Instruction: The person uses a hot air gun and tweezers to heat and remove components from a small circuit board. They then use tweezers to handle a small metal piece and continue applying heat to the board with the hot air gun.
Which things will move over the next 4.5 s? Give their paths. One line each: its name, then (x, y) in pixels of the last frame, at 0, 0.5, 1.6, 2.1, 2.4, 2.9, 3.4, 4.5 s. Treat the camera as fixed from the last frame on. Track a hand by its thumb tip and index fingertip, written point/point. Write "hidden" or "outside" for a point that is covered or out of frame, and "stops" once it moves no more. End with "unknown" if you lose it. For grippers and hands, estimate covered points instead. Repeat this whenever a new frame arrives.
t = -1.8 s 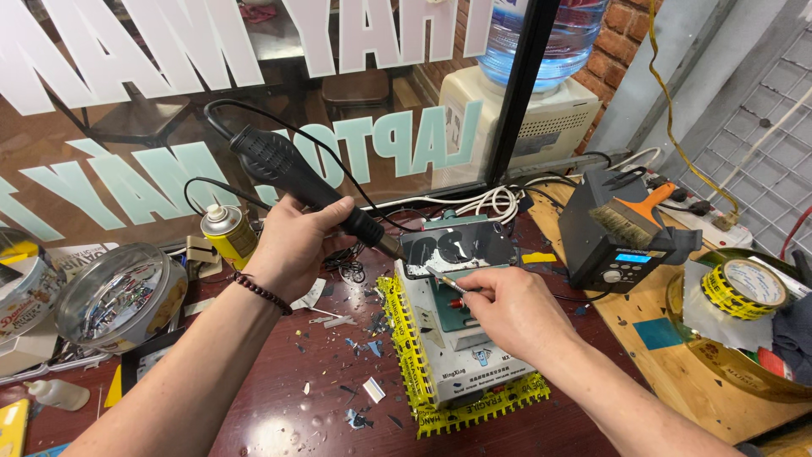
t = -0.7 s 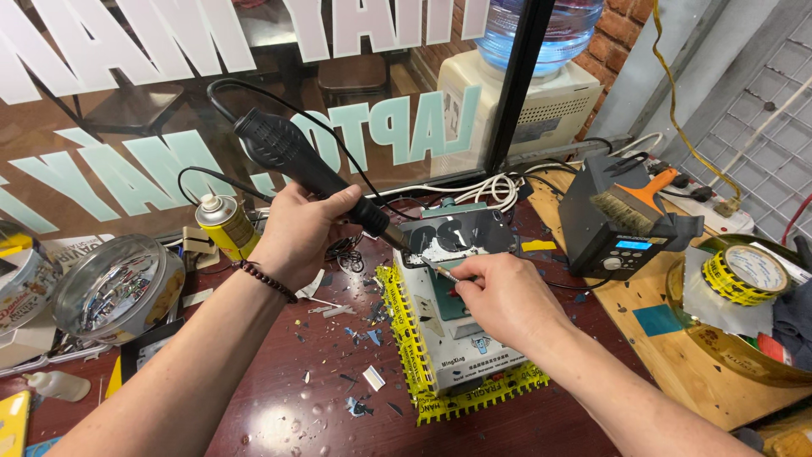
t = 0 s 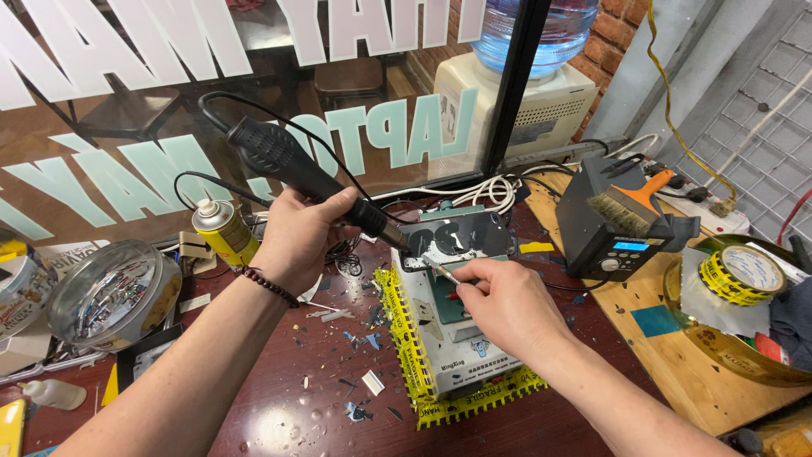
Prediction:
black hot air gun: (308, 178) (317, 169) (309, 173) (323, 166) (324, 165) (332, 163) stops
left hand: (349, 191)/(338, 187) (360, 190)/(349, 186) (346, 191)/(336, 187) (364, 186)/(355, 181) (362, 184)/(352, 179) (370, 185)/(360, 180) (367, 185)/(355, 180) (375, 185)/(363, 181)

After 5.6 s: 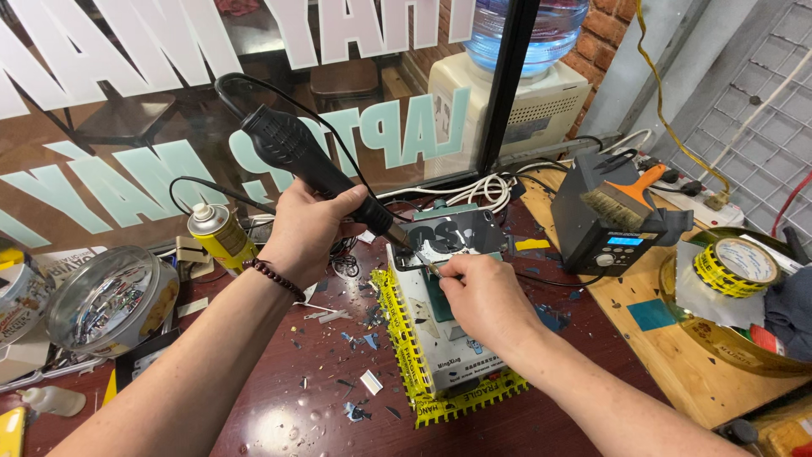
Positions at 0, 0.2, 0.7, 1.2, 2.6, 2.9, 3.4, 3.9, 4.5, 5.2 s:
black hot air gun: (317, 171) (323, 170) (299, 177) (313, 172) (321, 170) (322, 171) (306, 169) (317, 168) (324, 167) (326, 165)
left hand: (360, 190)/(348, 183) (365, 189)/(354, 185) (343, 195)/(331, 188) (354, 190)/(342, 185) (361, 191)/(347, 186) (363, 190)/(351, 187) (348, 190)/(337, 183) (358, 191)/(345, 184) (365, 188)/(353, 181) (369, 189)/(356, 185)

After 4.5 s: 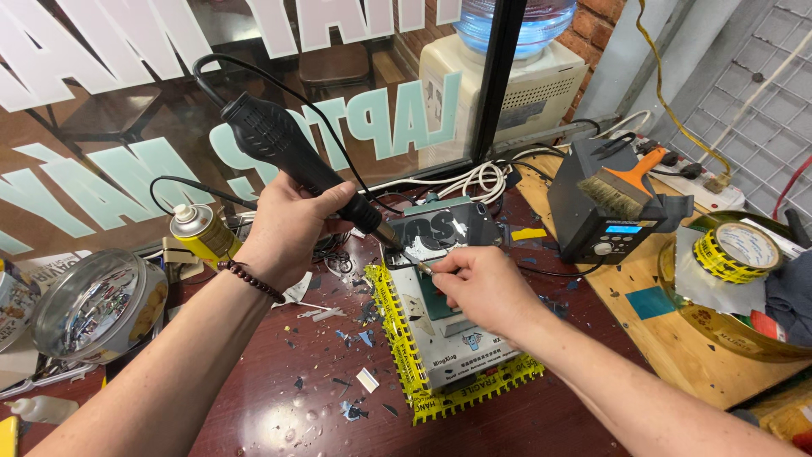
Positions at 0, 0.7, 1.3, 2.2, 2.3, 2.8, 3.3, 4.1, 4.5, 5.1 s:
black hot air gun: (303, 165) (305, 163) (297, 165) (298, 167) (300, 166) (305, 165) (286, 170) (297, 164) stops
left hand: (348, 186)/(335, 179) (351, 187)/(339, 183) (345, 185)/(331, 180) (343, 187)/(331, 183) (343, 184)/(331, 181) (348, 186)/(336, 181) (328, 188)/(316, 185) (339, 184)/(326, 179) stops
right hand: (436, 280)/(431, 276) (451, 275)/(445, 268) (445, 278)/(440, 276) (443, 276)/(437, 267) (443, 269)/(436, 261) (437, 285)/(432, 278) (447, 281)/(442, 273) (446, 267)/(442, 258) (445, 268)/(441, 262) (452, 273)/(443, 268)

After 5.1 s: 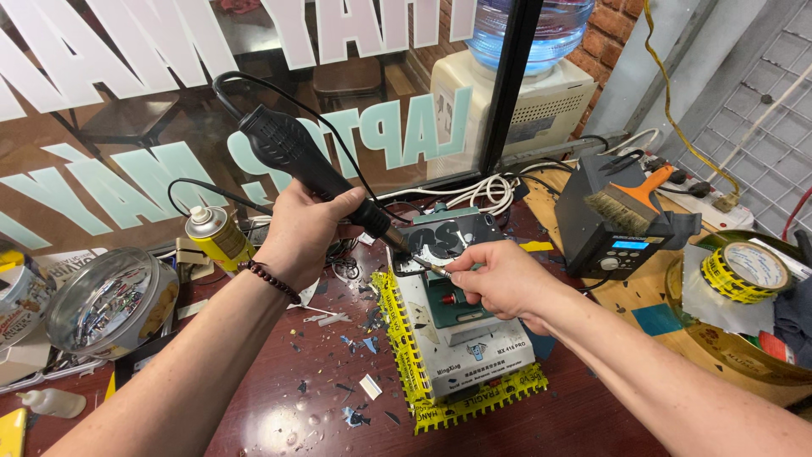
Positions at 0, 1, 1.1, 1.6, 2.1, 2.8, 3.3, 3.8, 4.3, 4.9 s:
black hot air gun: (316, 173) (248, 174) (255, 178) (298, 177) (303, 176) (303, 178) (297, 176) stops
left hand: (358, 192)/(345, 186) (291, 188)/(285, 181) (302, 192)/(297, 185) (338, 193)/(331, 191) (346, 194)/(335, 189) stops
right hand: (458, 282)/(450, 277) (440, 279)/(441, 269) (441, 276)/(438, 273) (448, 284)/(445, 282) stops

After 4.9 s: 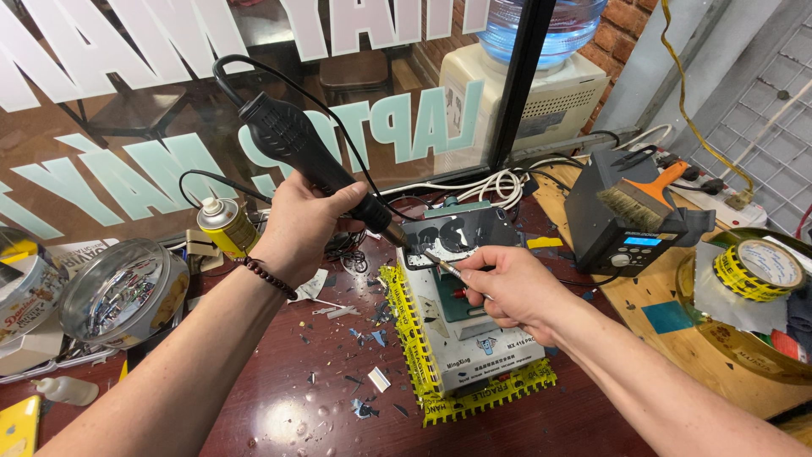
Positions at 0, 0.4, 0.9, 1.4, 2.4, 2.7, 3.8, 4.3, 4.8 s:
black hot air gun: (316, 164) (317, 163) (317, 165) (314, 163) (287, 183) (290, 184) (304, 179) (313, 176) (295, 178)
left hand: (361, 187)/(346, 178) (361, 185)/(348, 178) (361, 188)/(346, 178) (359, 186)/(344, 177) (328, 202)/(315, 197) (333, 203)/(319, 197) (343, 197)/(331, 192) (354, 193)/(343, 186) (335, 194)/(324, 189)
right hand: (464, 277)/(459, 277) (464, 277)/(460, 276) (464, 277)/(461, 276) (461, 280)/(456, 280) (454, 283)/(450, 280) (460, 272)/(457, 273) (446, 283)/(439, 282) (449, 267)/(446, 274) (446, 285)/(447, 290)

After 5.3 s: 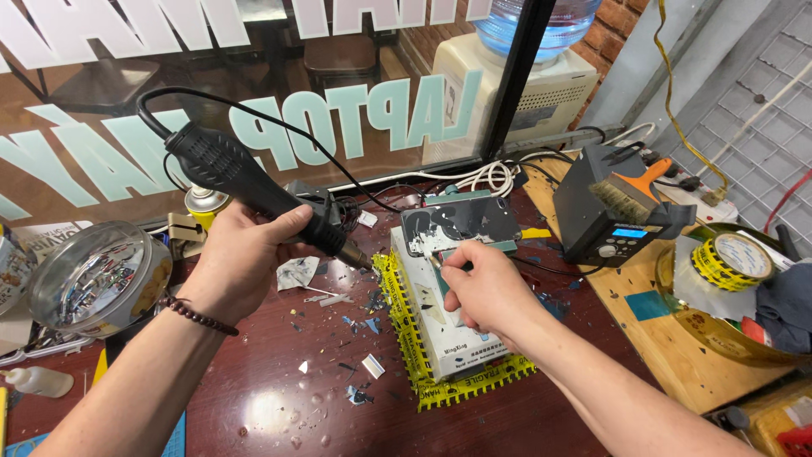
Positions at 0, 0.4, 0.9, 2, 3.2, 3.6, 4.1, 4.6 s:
black hot air gun: (259, 190) (272, 184) (284, 177) (310, 176) (316, 146) (318, 145) (326, 143) (320, 142)
thin metal blade tool: (441, 264) (433, 264) (435, 260) (460, 260) (452, 251) (448, 253) stops
left hand: (305, 207)/(303, 204) (316, 204)/(312, 201) (325, 195)/(316, 188) (353, 187)/(337, 182) (363, 168)/(346, 157) (366, 167)/(349, 159) (372, 165)/(358, 159) (366, 165)/(351, 157)
right hand: (445, 273)/(446, 275) (439, 271)/(441, 273) (443, 267)/(445, 270) (465, 265)/(461, 255) (462, 256)/(462, 255) (460, 263)/(459, 260) (460, 264)/(463, 259) (454, 266)/(461, 270)

